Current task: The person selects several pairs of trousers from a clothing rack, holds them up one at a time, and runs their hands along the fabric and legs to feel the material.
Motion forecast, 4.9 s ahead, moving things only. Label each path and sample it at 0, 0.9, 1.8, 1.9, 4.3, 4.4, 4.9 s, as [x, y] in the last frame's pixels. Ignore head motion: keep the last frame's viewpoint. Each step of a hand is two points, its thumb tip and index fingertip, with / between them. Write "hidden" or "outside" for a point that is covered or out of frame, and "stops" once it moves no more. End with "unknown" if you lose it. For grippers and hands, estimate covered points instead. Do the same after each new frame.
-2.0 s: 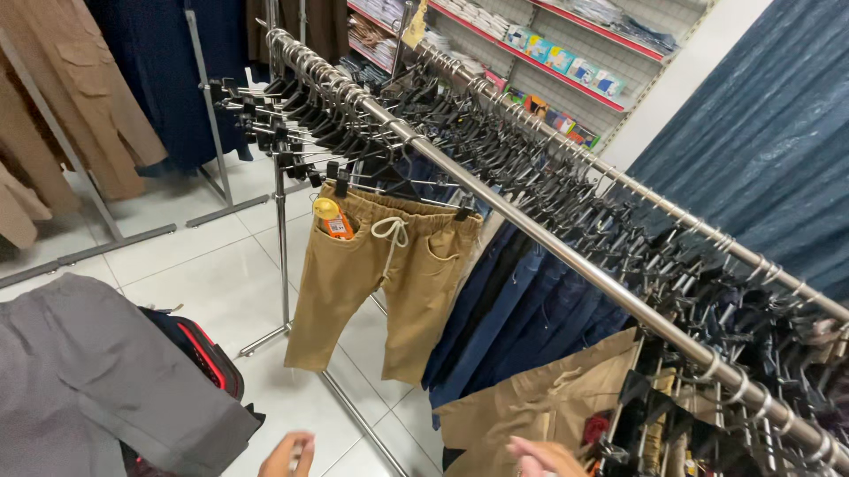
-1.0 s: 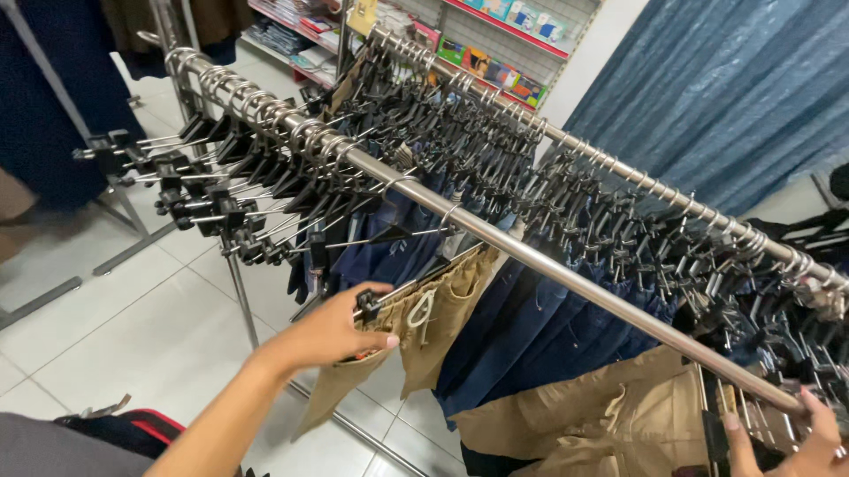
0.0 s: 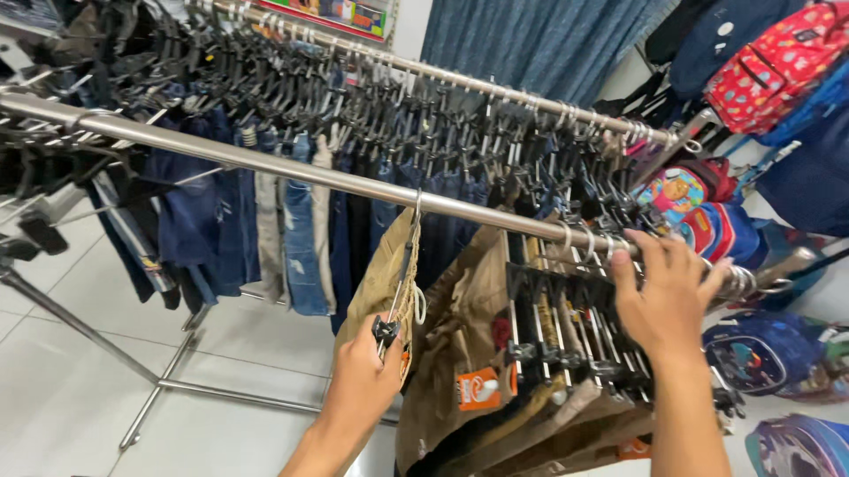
khaki drawstring trousers on a clip hanger: [385, 291] [441, 322] [470, 318] [469, 305] hidden hidden hidden
left hand: [397, 338]/[399, 320] [468, 359]/[465, 323] [530, 344]/[513, 280] [530, 343]/[516, 282] outside outside outside
right hand: [622, 255]/[628, 236] [615, 267]/[629, 247] [609, 263]/[628, 244] [608, 263]/[628, 244] outside outside outside

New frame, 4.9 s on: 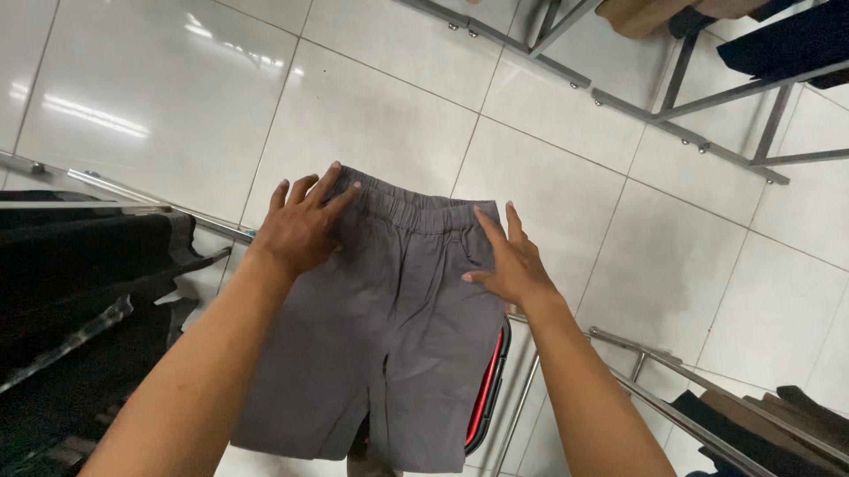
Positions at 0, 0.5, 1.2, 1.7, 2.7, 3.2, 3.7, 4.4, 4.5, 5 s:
dark grey elastic-waist trousers: [387, 325] [386, 321] [371, 411] outside outside outside outside outside outside outside
left hand: [334, 246]/[358, 186] [334, 239]/[342, 201] [247, 384]/[293, 355] outside outside outside outside outside outside unknown
right hand: [466, 281]/[479, 214] [463, 282]/[474, 217] [530, 407]/[526, 403] outside outside outside outside outside outside unknown

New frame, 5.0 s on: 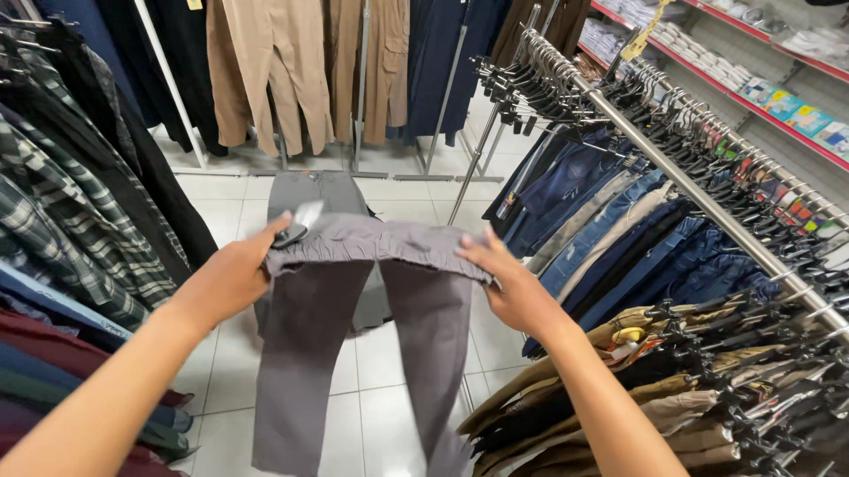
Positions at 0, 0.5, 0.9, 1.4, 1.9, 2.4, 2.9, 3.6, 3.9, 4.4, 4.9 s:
dark grey elastic-waist trousers: [378, 265] [360, 300] [350, 264] [330, 195] [333, 266] [371, 268] [439, 204] [481, 175] [478, 163] [417, 197] [341, 259]
black clip hanger with metal hook: hidden hidden hidden hidden [572, 139] [572, 139] [572, 139] [571, 131] [539, 112] [455, 180] [380, 256]
left hand: [268, 262]/[289, 213] [275, 264]/[297, 236] [272, 261]/[280, 270] [267, 166]/[269, 127] [284, 234]/[292, 241] [332, 251]/[334, 252] [426, 199]/[432, 200] [464, 160]/[465, 167] [466, 153]/[469, 160] [415, 188]/[417, 193] [341, 248]/[343, 260]
right hand: [485, 283]/[454, 252] [453, 268]/[438, 253] [439, 273]/[435, 279] [431, 202]/[407, 169] [403, 263]/[399, 273] [436, 256]/[429, 261] [529, 119]/[527, 113] [535, 103]/[533, 111] [517, 89]/[510, 88] [440, 158]/[433, 166] [360, 238]/[357, 243]

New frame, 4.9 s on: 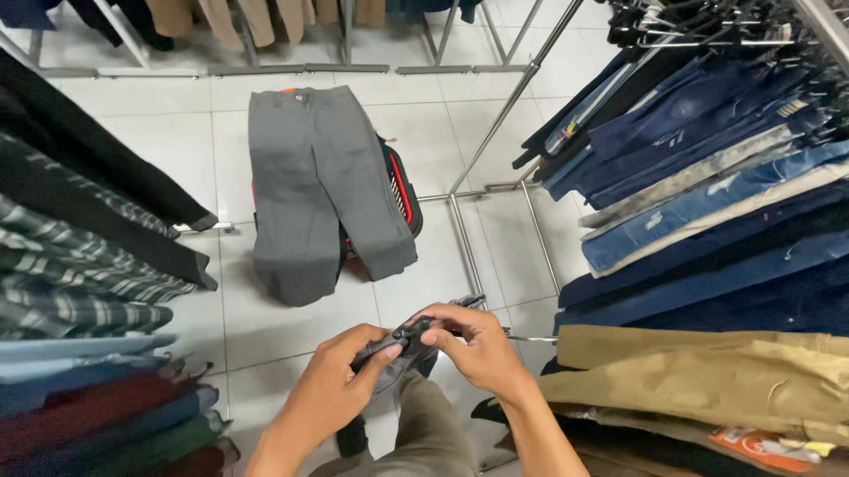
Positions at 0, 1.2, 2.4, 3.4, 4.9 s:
dark grey elastic-waist trousers: [395, 364] [315, 413] [288, 431] [313, 434] [405, 435]
black clip hanger with metal hook: [444, 329] [404, 381] [290, 370] [297, 390] [328, 391]
left hand: [394, 347]/[395, 352] [315, 414]/[284, 446] [183, 413]/[170, 447] [307, 459]/[314, 457] [401, 394]/[404, 357]
right hand: [423, 330]/[414, 327] [534, 339]/[524, 336] [376, 396]/[369, 357] [376, 390]/[387, 400] [404, 403]/[412, 376]

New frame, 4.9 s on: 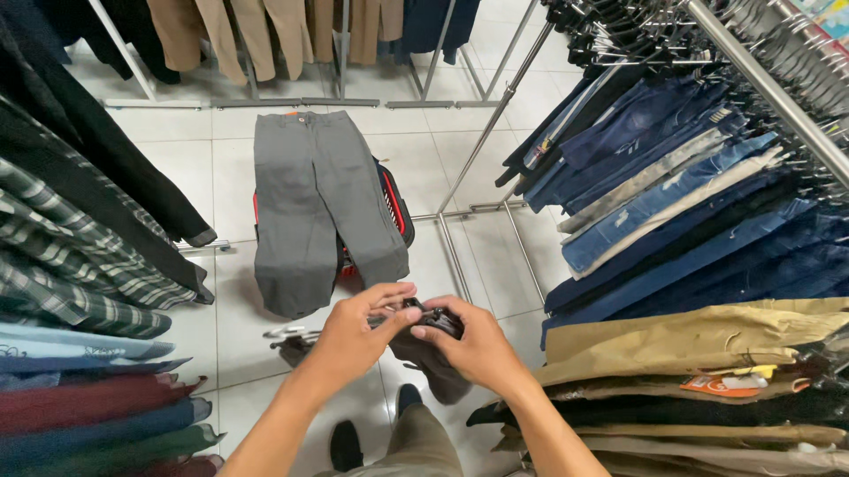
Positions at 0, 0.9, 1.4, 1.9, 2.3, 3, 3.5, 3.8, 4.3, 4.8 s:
dark grey elastic-waist trousers: [418, 355] [425, 337] [410, 328] [384, 340] [372, 357] [389, 365] [409, 344] [438, 319] [538, 235] [547, 167]
black clip hanger with metal hook: [348, 331] [455, 282] [445, 285] [450, 318] [445, 319] [453, 320] [459, 292] [487, 263] [614, 153] [638, 87]
left hand: [415, 314]/[416, 291] [366, 312]/[373, 296] [343, 291]/[350, 297] [382, 315]/[388, 308] [374, 312]/[375, 315] [397, 321]/[403, 309] [391, 275]/[395, 264] [439, 235]/[438, 216] [593, 107]/[586, 97] [636, 54]/[625, 50]
right hand: [416, 329]/[421, 312] [526, 290]/[523, 305] [519, 310]/[514, 309] [426, 302]/[407, 277] [416, 303]/[406, 292] [434, 316]/[433, 300] [531, 299]/[515, 301] [570, 260]/[555, 264] [761, 149]/[790, 138] [795, 161]/[828, 155]

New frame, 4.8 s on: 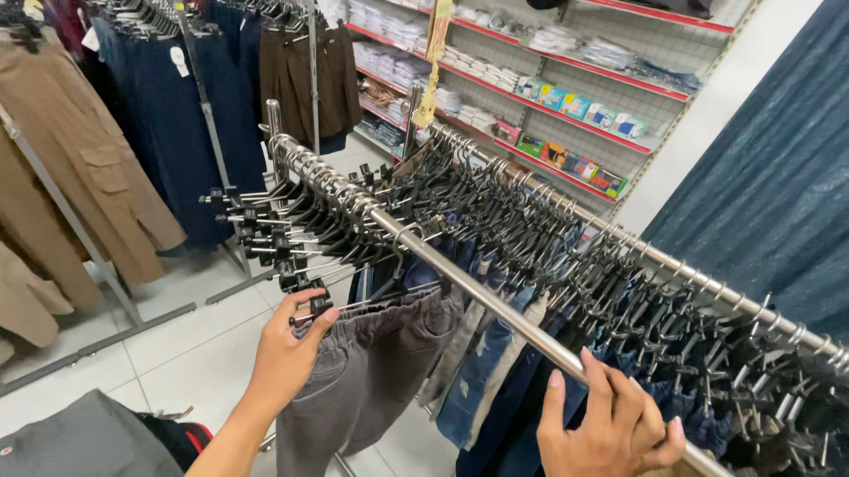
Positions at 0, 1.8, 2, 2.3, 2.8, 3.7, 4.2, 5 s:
dark grey elastic-waist trousers: [361, 371] [380, 334] [380, 334] [380, 334] [342, 415] [346, 432] [349, 419] [360, 384]
black clip hanger with metal hook: [387, 289] [383, 266] [383, 266] hidden hidden hidden hidden hidden
right hand: [561, 375]/[586, 358] outside outside outside outside outside outside outside

